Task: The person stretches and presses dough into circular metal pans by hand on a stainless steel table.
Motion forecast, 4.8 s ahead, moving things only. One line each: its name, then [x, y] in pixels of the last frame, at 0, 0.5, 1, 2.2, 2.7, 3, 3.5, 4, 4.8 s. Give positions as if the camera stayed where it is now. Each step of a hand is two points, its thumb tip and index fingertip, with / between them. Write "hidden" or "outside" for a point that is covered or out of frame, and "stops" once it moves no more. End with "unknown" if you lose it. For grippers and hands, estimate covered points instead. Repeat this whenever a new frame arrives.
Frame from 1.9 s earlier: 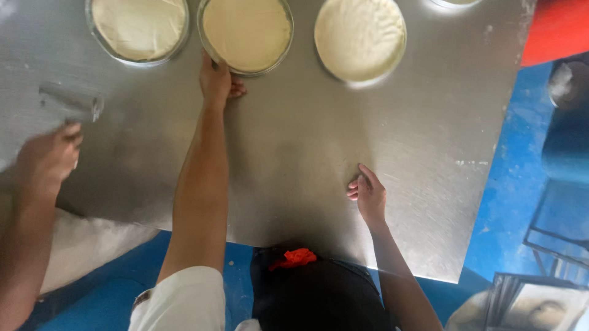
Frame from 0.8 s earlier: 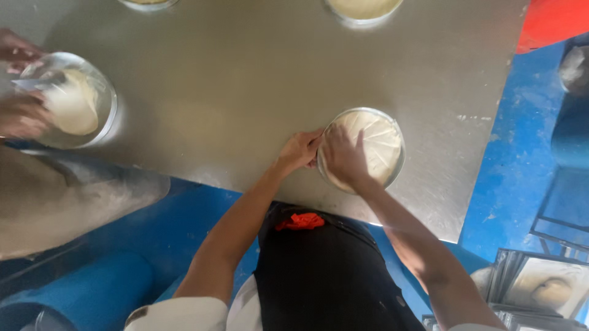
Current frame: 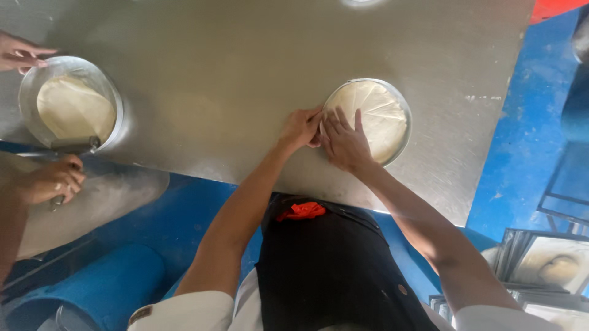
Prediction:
round metal pan with dough: [366, 123] [363, 123] [366, 119] [369, 140] [443, 139] [436, 151] [430, 154] [416, 130] [392, 108]
left hand: [320, 114]/[322, 111] [320, 112]/[323, 117] [317, 111]/[319, 105] [316, 125]/[319, 120] [308, 126]/[309, 121] [302, 129]/[301, 122] [302, 131]/[301, 130] [320, 119]/[324, 114] [318, 103]/[321, 97]
right hand: [322, 141]/[324, 118] [328, 110]/[334, 91] [319, 130]/[323, 108] [324, 129]/[331, 111] [313, 112]/[324, 95] [301, 150]/[310, 127] [304, 134]/[317, 110] [321, 131]/[328, 114] [320, 127]/[325, 106]

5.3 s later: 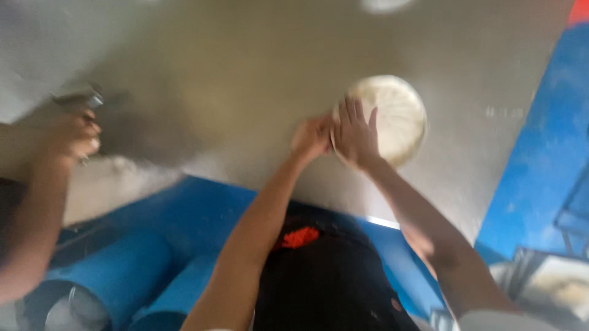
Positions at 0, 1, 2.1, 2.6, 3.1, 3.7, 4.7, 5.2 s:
round metal pan with dough: [379, 122] [366, 123] [421, 104] stops
round metal pan with dough: hidden outside [350, 150] [360, 154] [376, 147] [371, 147] [372, 150] [373, 159]
left hand: [332, 120]/[338, 115] [193, 1]/[215, 17] [307, 145]/[311, 134] [317, 152]/[322, 146] [330, 140]/[329, 136] [326, 135]/[334, 129] [329, 136]/[337, 127] [334, 140]/[336, 130]
right hand: [335, 125]/[344, 102] [339, 171]/[352, 150] [325, 171]/[328, 146] [323, 163]/[326, 141] [336, 168]/[333, 147] [327, 149]/[336, 127] [329, 148]/[337, 126] [332, 168]/[335, 147]

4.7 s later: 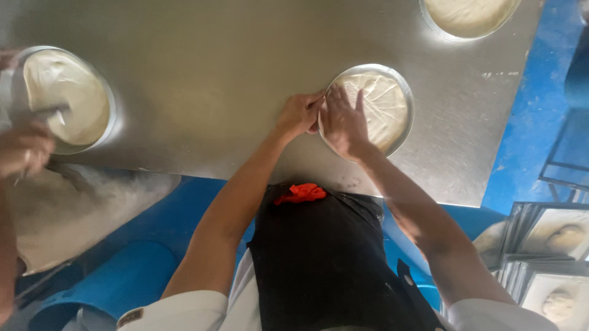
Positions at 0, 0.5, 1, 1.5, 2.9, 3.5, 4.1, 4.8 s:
right hand: [321, 112]/[328, 88] [325, 133]/[327, 111] [341, 121]/[354, 95] [365, 106]/[383, 82] [325, 122]/[317, 111] [324, 95]/[335, 72] [315, 122]/[323, 97] [323, 130]/[325, 116]

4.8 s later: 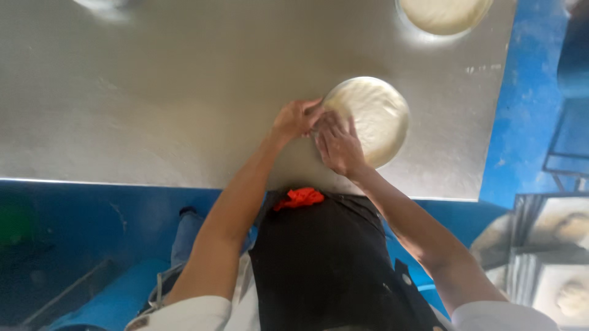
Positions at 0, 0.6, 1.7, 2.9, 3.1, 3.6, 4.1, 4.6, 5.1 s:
round metal pan with dough: [363, 123] [357, 129] [357, 131] [364, 129] [367, 127] [367, 134] [338, 114] outside outside
left hand: [320, 110]/[320, 104] [319, 108]/[323, 107] [314, 115]/[313, 105] [382, 150]/[386, 122] [381, 152]/[388, 126] [374, 165]/[379, 136] [288, 37]/[284, 24] outside [213, 28]/[201, 25]
right hand: [319, 138]/[320, 124] [322, 124]/[331, 103] [347, 120]/[354, 106] [391, 147]/[397, 138] [395, 144]/[399, 135] [393, 148]/[396, 141] [376, 121]/[382, 110] [352, 105]/[356, 91] [353, 120]/[353, 111]

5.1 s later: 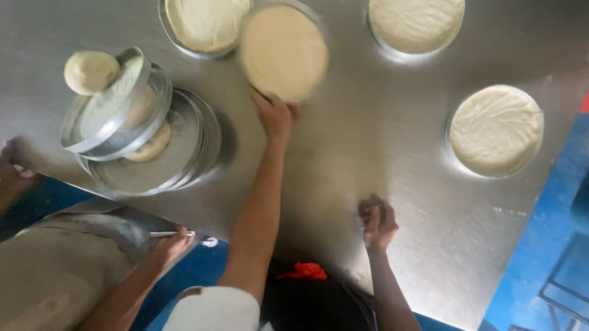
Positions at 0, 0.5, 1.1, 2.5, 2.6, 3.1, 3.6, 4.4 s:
round metal pan with dough: [283, 52] [386, 225] [387, 241] [397, 241] [401, 234] [402, 245] [401, 237] [405, 233]
left hand: [272, 95]/[262, 88] [347, 234]/[349, 221] [351, 223]/[355, 211] [363, 214]/[367, 207] [360, 217]/[361, 211] [364, 221]/[371, 212] [368, 210]/[369, 206] [372, 204]/[374, 204]
right hand: [376, 206]/[378, 197] [388, 236]/[391, 223] [344, 243]/[355, 220] [367, 218]/[381, 200] [380, 210]/[390, 196] [370, 234]/[381, 215] [357, 244]/[363, 218] [379, 210]/[393, 189]

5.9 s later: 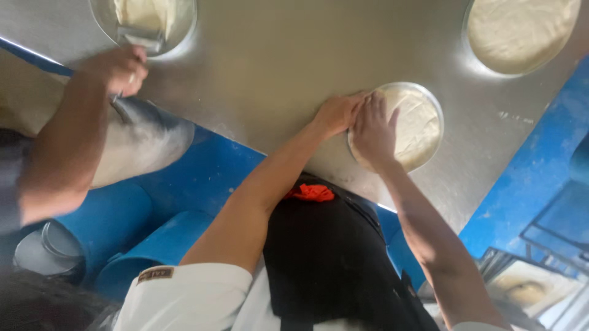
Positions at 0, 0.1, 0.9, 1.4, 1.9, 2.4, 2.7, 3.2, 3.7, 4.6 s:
round metal pan with dough: [396, 128] [397, 129] [399, 131] [410, 127] [400, 132] [396, 132] [393, 131] [382, 127] [378, 134] [388, 133]
left hand: [364, 100]/[372, 90] [360, 104]/[368, 95] [368, 100]/[381, 94] [370, 104]/[367, 111] [369, 101]/[371, 107] [370, 96]/[372, 95] [366, 96]/[370, 98] [351, 94]/[355, 77] [382, 156]/[383, 125] [385, 124]/[386, 120]
right hand: [355, 121]/[367, 95] [366, 113]/[374, 95] [363, 118]/[374, 97] [385, 104]/[402, 85] [368, 114]/[386, 91] [359, 118]/[375, 94] [363, 111]/[375, 92] [444, 138]/[456, 125] [417, 154]/[425, 138] [426, 153]/[433, 137]

